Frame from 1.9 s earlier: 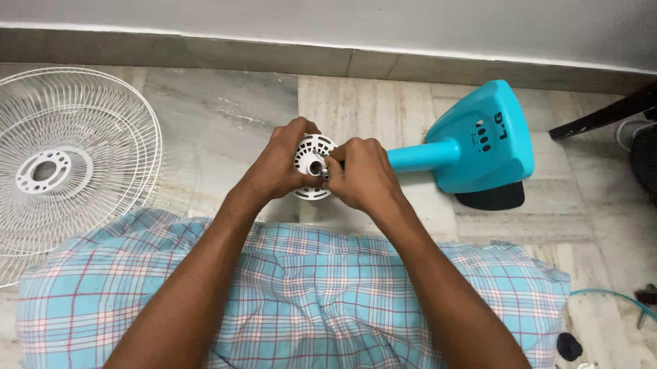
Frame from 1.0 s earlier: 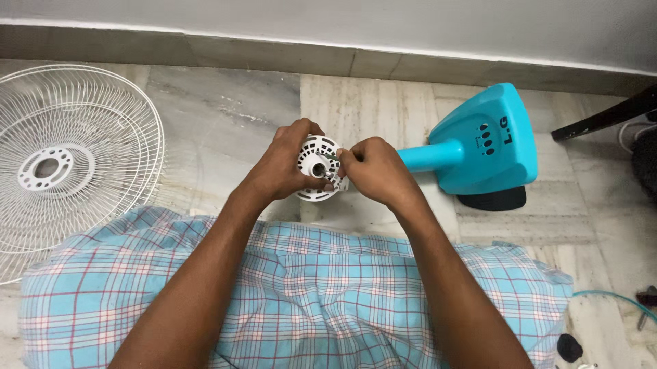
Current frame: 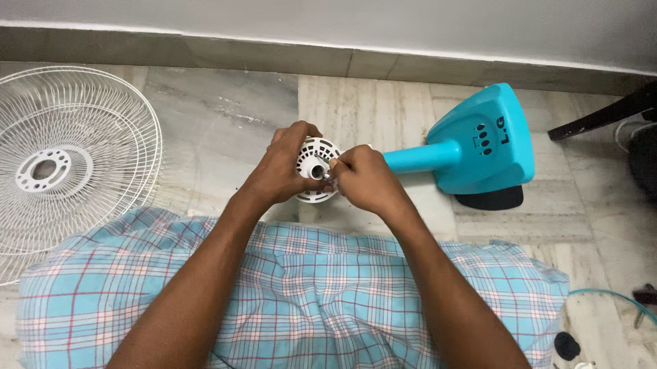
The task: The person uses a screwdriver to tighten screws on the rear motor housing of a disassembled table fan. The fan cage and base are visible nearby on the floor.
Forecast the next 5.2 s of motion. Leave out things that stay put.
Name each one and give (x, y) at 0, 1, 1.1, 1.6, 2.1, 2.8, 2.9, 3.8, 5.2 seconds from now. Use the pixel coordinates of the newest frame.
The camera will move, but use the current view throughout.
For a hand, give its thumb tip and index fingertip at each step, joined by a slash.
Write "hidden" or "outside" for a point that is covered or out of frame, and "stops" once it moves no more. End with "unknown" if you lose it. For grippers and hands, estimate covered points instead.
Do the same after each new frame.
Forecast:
turquoise table fan body with white motor housing: (419, 158) (418, 159) (419, 159) (418, 161) (421, 158) (422, 148) (419, 143) stops
small green-handled screwdriver: (327, 162) (331, 166) (331, 167) (332, 172) (331, 171) (400, 149) (395, 146) (335, 161) (334, 163)
left hand: (330, 195)/(318, 139) (303, 174)/(326, 135) (307, 171)/(325, 137) (307, 168)/(322, 145) (320, 168)/(330, 141) (324, 156)/(298, 138) (322, 161)/(300, 134) (313, 143)/(295, 124) (314, 146)/(294, 126)
right hand: (332, 162)/(337, 180) (341, 168)/(331, 184) (340, 168)/(331, 183) (341, 172)/(332, 187) (341, 172)/(335, 188) (386, 151)/(373, 158) (382, 151)/(373, 155) (340, 165)/(340, 170) (342, 162)/(341, 163)

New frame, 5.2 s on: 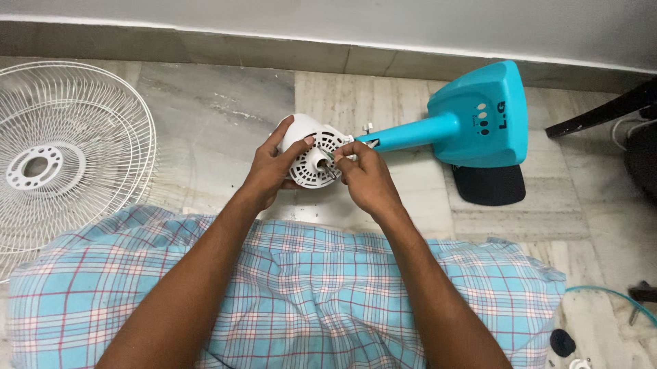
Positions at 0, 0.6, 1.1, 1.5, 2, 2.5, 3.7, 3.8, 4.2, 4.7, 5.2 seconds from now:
left hand: (310, 141)/(290, 120) (312, 138)/(291, 121) (311, 137)/(290, 121) (302, 127)/(277, 124) (307, 138)/(269, 129) (306, 138)/(270, 124) (308, 140)/(270, 127) (309, 139)/(270, 127) (308, 137)/(269, 126) (309, 133)/(271, 127) (303, 128)/(305, 156)
right hand: (338, 158)/(337, 158) (339, 156)/(336, 158) (339, 158)/(337, 161) (338, 163)/(333, 169) (332, 171)/(329, 189) (332, 182)/(334, 177) (328, 170)/(323, 180) (328, 180)/(328, 178) (330, 169)/(330, 168) (338, 167)/(325, 157) (325, 169)/(316, 154)

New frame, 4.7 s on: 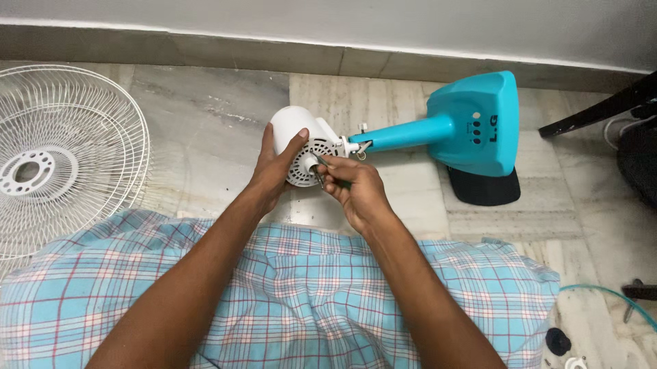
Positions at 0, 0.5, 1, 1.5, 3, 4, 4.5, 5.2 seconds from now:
left hand: (305, 134)/(267, 128) (299, 130)/(302, 157) (294, 125)/(309, 151) (296, 123)/(316, 149) (302, 133)/(315, 158) stops
right hand: (334, 168)/(321, 158) (322, 171)/(313, 155) (333, 164)/(328, 176) (325, 162)/(326, 161) (333, 162)/(330, 174) (338, 165)/(328, 155) (331, 164)/(331, 171) (331, 166)/(327, 170)

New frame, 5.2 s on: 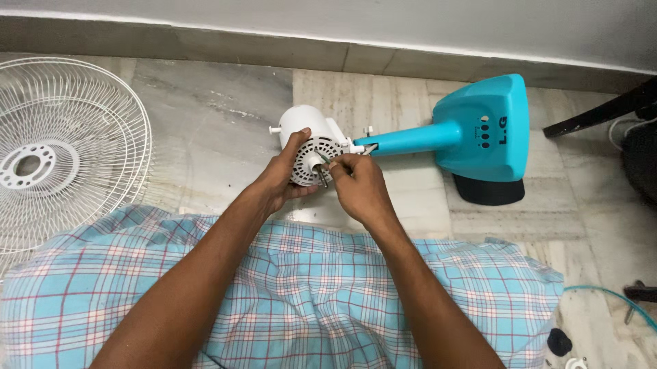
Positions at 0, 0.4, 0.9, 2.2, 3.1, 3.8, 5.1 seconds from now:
small green-handled screwdriver: (327, 160) (327, 160) (326, 160) (328, 160) (333, 168) (343, 155) (331, 161)
right hand: (333, 164)/(329, 168) (334, 164)/(330, 169) (333, 168)/(321, 172) (340, 169)/(332, 150) (328, 163)/(329, 164) (337, 158)/(341, 165) (341, 157)/(336, 176)

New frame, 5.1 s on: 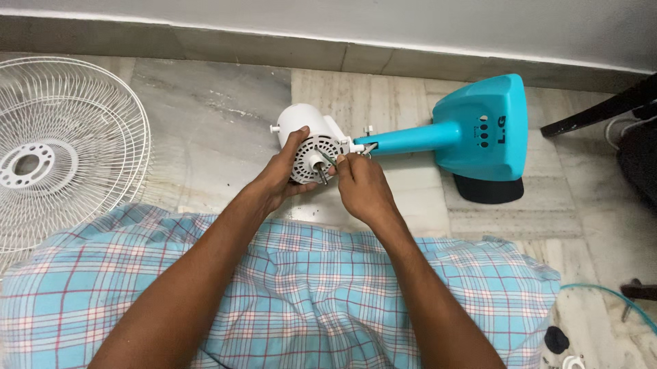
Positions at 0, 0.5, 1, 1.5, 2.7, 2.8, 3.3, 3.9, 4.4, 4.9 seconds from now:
right hand: (341, 156)/(336, 176) (332, 166)/(324, 176) (330, 176)/(332, 166) (337, 163)/(336, 168) (333, 167)/(328, 176) (330, 168)/(326, 174) (331, 176)/(329, 168) (339, 161)/(328, 162) (330, 163)/(328, 170) (332, 164)/(329, 168)

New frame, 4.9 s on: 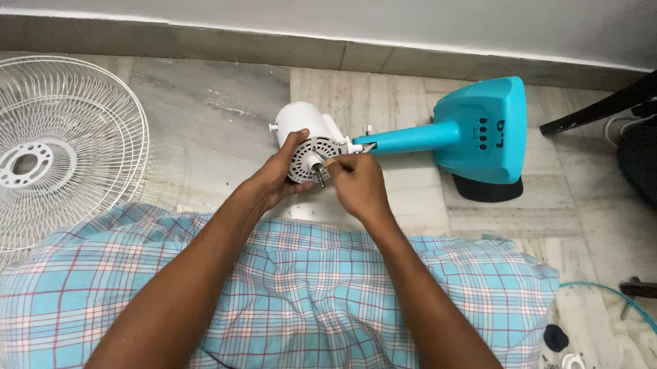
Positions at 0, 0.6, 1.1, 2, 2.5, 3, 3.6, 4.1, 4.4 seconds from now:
right hand: (331, 163)/(328, 167) (329, 164)/(322, 166) (335, 180)/(329, 162) (331, 168)/(318, 166) (324, 186)/(325, 159) (334, 171)/(324, 154) (336, 166)/(327, 160) (333, 165)/(329, 157) (333, 165)/(335, 173)

